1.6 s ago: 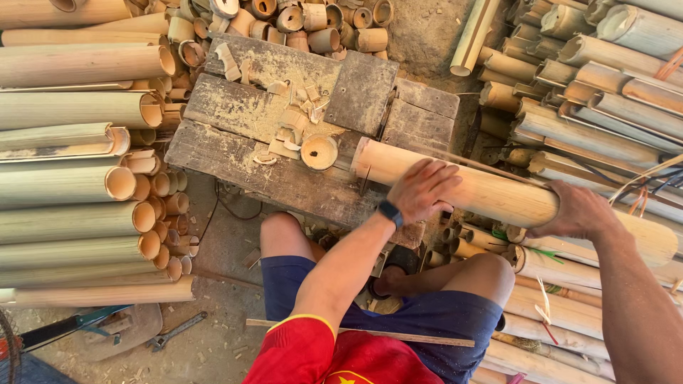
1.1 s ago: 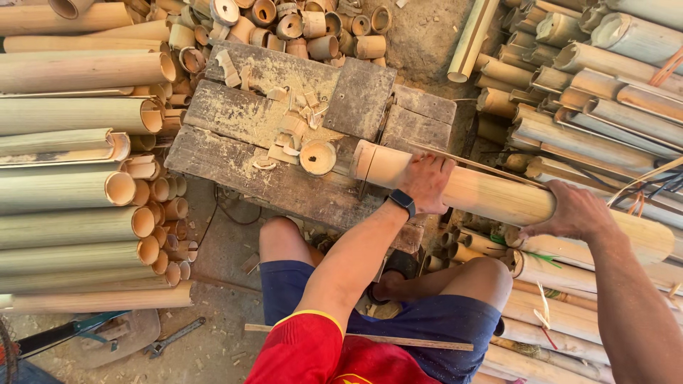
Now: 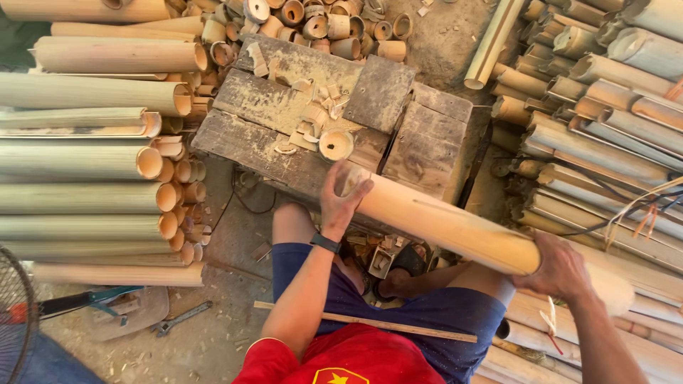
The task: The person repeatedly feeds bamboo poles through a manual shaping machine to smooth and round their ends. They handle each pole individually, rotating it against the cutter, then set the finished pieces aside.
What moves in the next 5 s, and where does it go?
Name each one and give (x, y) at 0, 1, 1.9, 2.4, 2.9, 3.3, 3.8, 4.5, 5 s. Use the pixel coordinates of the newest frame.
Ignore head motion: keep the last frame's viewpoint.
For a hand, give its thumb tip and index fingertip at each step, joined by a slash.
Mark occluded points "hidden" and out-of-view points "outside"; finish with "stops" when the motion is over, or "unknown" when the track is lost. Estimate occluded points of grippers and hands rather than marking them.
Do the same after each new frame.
bamboo tube with a lengthwise split: (480, 239) (483, 267) (212, 157) (79, 117) stops
yellow bamboo tube with a dark node rim: hidden hidden hidden (589, 287) (589, 287) (589, 287) (589, 287) (664, 373) (641, 355)
longer thin bamboo measuring strip: hidden (505, 263) (494, 190) (516, 222) (521, 252) (548, 268) (564, 293) (555, 300) (549, 294)
left hand: (370, 187)/(345, 163) (319, 130)/(301, 96) (253, 187)/(249, 183) (195, 138)/(161, 138) (430, 293)/(432, 281) (448, 243)/(451, 239) (447, 244)/(451, 240) (446, 247)/(448, 242) (441, 245)/(442, 242)
right hand: (511, 278)/(529, 232) (507, 316)/(533, 273) (481, 257)/(486, 261) (492, 278)/(494, 283) (525, 303)/(530, 307) (534, 309)/(531, 316) (551, 286)/(550, 298) (520, 295)/(541, 342) (528, 291)/(533, 337)

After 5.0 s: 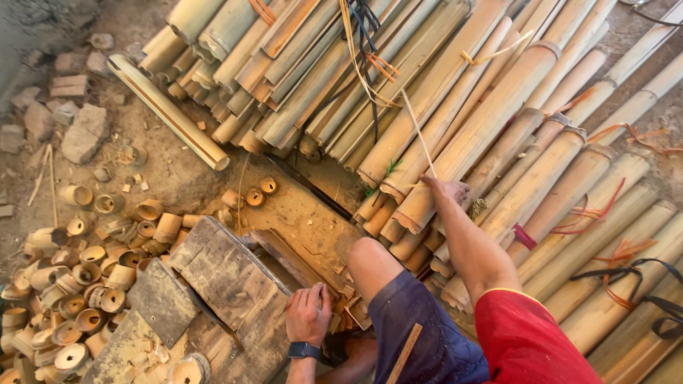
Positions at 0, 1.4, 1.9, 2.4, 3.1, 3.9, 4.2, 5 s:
yellow bamboo tube with a dark node rim: (480, 133) (350, 291) (338, 306) (322, 298) (274, 349) (318, 298) (313, 296) (299, 299)
longer thin bamboo measuring strip: (429, 160) (380, 241) (360, 254) (349, 241) (361, 232) (392, 370) (389, 361) (389, 361)
shorter thin bamboo measuring strip: (398, 366) (398, 366) (398, 366) (398, 366) (398, 366) (398, 366) (384, 325) (350, 231)
left hand: (322, 286)/(318, 284) outside/(286, 339) outside/(245, 382) (224, 360)/(226, 337) (244, 374)/(220, 347) (264, 368)/(242, 349) (257, 378)/(241, 358) (248, 345)/(218, 353)
right hand: (420, 179)/(468, 187) (392, 260)/(379, 252) (348, 283)/(337, 278) (361, 281)/(328, 241) (369, 263)/(348, 228) outside/(358, 378) (376, 276)/(364, 270) (378, 246)/(344, 217)

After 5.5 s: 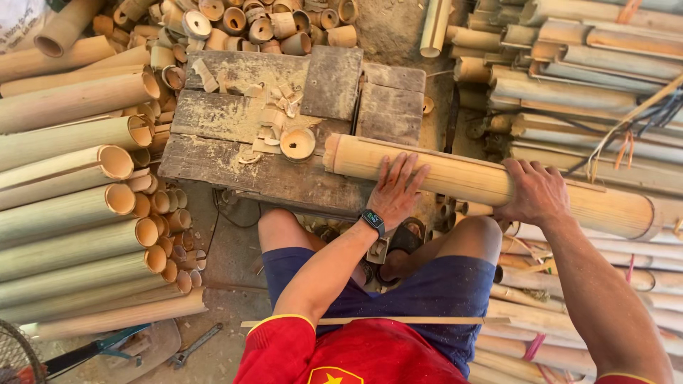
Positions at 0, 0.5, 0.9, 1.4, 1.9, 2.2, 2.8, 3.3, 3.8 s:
yellow bamboo tube with a dark node rim: (486, 183) (488, 163) (484, 159) (476, 156) (483, 162) (485, 164) (481, 182) (466, 242) (465, 246)
shorter thin bamboo measuring strip: (470, 160) hidden hidden hidden (460, 142) (464, 150) hidden hidden hidden
short bamboo end ring: hidden hidden hidden (331, 145) (339, 148) (337, 146) (329, 164) (296, 232) (267, 143)
left hand: (419, 193)/(427, 165) (416, 170)/(422, 132) (431, 177)/(427, 142) (422, 175)/(420, 137) (417, 173)/(421, 133) (428, 180)/(429, 142) (419, 180)/(392, 140) (307, 225)/(314, 210) (294, 148)/(275, 145)
right hand: (492, 215)/(505, 164) (501, 192)/(516, 149) (508, 193)/(520, 157) (504, 188)/(518, 135) (504, 198)/(518, 158) (503, 198)/(517, 157) (501, 213)/(508, 167) (492, 271)/(494, 215) (484, 277)/(493, 230)

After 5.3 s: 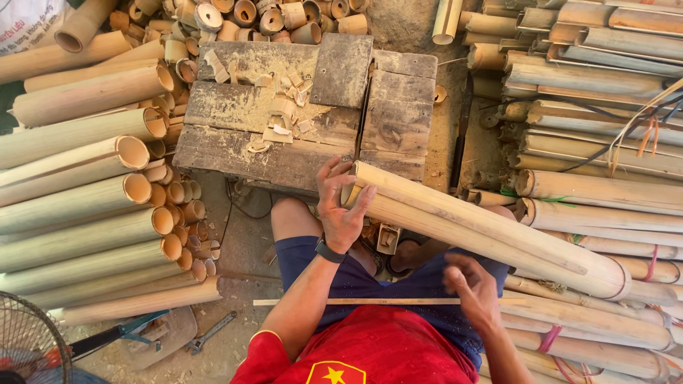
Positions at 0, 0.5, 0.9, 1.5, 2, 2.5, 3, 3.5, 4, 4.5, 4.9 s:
yellow bamboo tube with a dark node rim: (486, 233) (490, 236) (597, 174) (476, 200) (460, 173) (453, 155) (454, 148) (461, 138) (468, 134) stops
shorter thin bamboo measuring strip: (470, 229) (474, 231) (472, 216) (470, 196) (465, 158) (460, 137) (461, 130) (473, 121) stops
left hand: (371, 187)/(355, 176) (382, 211)/(365, 201) (410, 195)/(396, 162) (412, 160)/(407, 153) (381, 189)/(367, 180) (338, 161)/(330, 120) (347, 150)/(332, 111) (339, 96)/(334, 104) (335, 89)/(331, 106) (333, 97)/(327, 112) (336, 108)/(332, 107)
right hand: (454, 264)/(456, 252) (509, 238)/(492, 220) (612, 180)/(668, 176) (489, 237)/(510, 184) (493, 207)/(503, 159) (489, 188)/(492, 139) (493, 183)/(498, 132) (492, 173)/(511, 125) (492, 164)/(516, 115) (489, 167)/(514, 114) (492, 168)/(512, 119)

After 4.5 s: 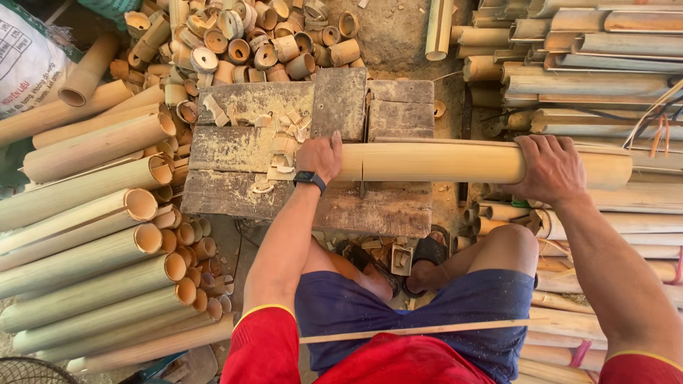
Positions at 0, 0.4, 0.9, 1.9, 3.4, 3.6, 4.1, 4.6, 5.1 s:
yellow bamboo tube with a dark node rim: (475, 162) (479, 161) (479, 155) (498, 211) (297, 210) (101, 169) hidden hidden hidden
shorter thin bamboo measuring strip: (486, 143) (485, 139) hidden hidden (423, 190) (441, 174) (567, 196) (589, 344) (588, 340)
bamboo node offcut: (348, 162) (350, 158) (352, 154) (350, 204) hidden hidden hidden hidden hidden
left hand: (336, 130)/(331, 144) (341, 143)/(337, 140) (350, 141)/(341, 134) (354, 233)/(345, 180) (333, 234)/(327, 221) (178, 170)/(152, 186) (397, 212)/(392, 194) (530, 311)/(532, 295) (505, 293)/(504, 281)
right hand: (502, 189)/(523, 134) (505, 189)/(522, 139) (506, 187)/(520, 134) (522, 245)/(537, 181) (429, 235)/(452, 230) (462, 247)/(481, 252) (571, 267)/(577, 277) (585, 341)/(576, 351) (558, 322)/(570, 353)

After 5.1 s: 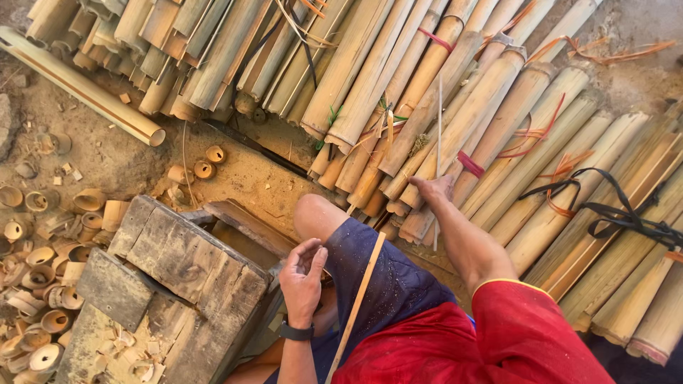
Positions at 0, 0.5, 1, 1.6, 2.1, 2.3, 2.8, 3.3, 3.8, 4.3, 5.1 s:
pale bamboo tube: (379, 69) (379, 69) (390, 43) (411, 96) (246, 224) (248, 251) (265, 241) (274, 246) (284, 238) (289, 240) (277, 247)
longer thin bamboo measuring strip: (354, 311) (354, 311) (354, 311) (354, 311) (354, 311) (354, 311) (354, 311) (354, 311) (362, 294) (296, 257) (272, 264)
shorter thin bamboo measuring strip: (439, 160) (414, 107) (359, 95) (455, 89) (319, 155) (295, 163) (246, 260) (311, 311) (315, 322) stops
left hand: (322, 253)/(317, 243) (315, 252)/(310, 243) (310, 273)/(305, 268) (296, 285)/(290, 275) (134, 314)/(136, 264) (156, 337)/(158, 309) (171, 363)/(170, 339) outside outside outside outside
right hand: (411, 179)/(443, 180) (388, 131)/(404, 131) (338, 115)/(367, 118) (421, 162)/(394, 153) (380, 200)/(356, 179) (304, 171)/(292, 166) (256, 260)/(239, 257) (311, 321)/(298, 318) (340, 341)/(333, 341) (286, 269)/(271, 272) (285, 266)/(238, 248)

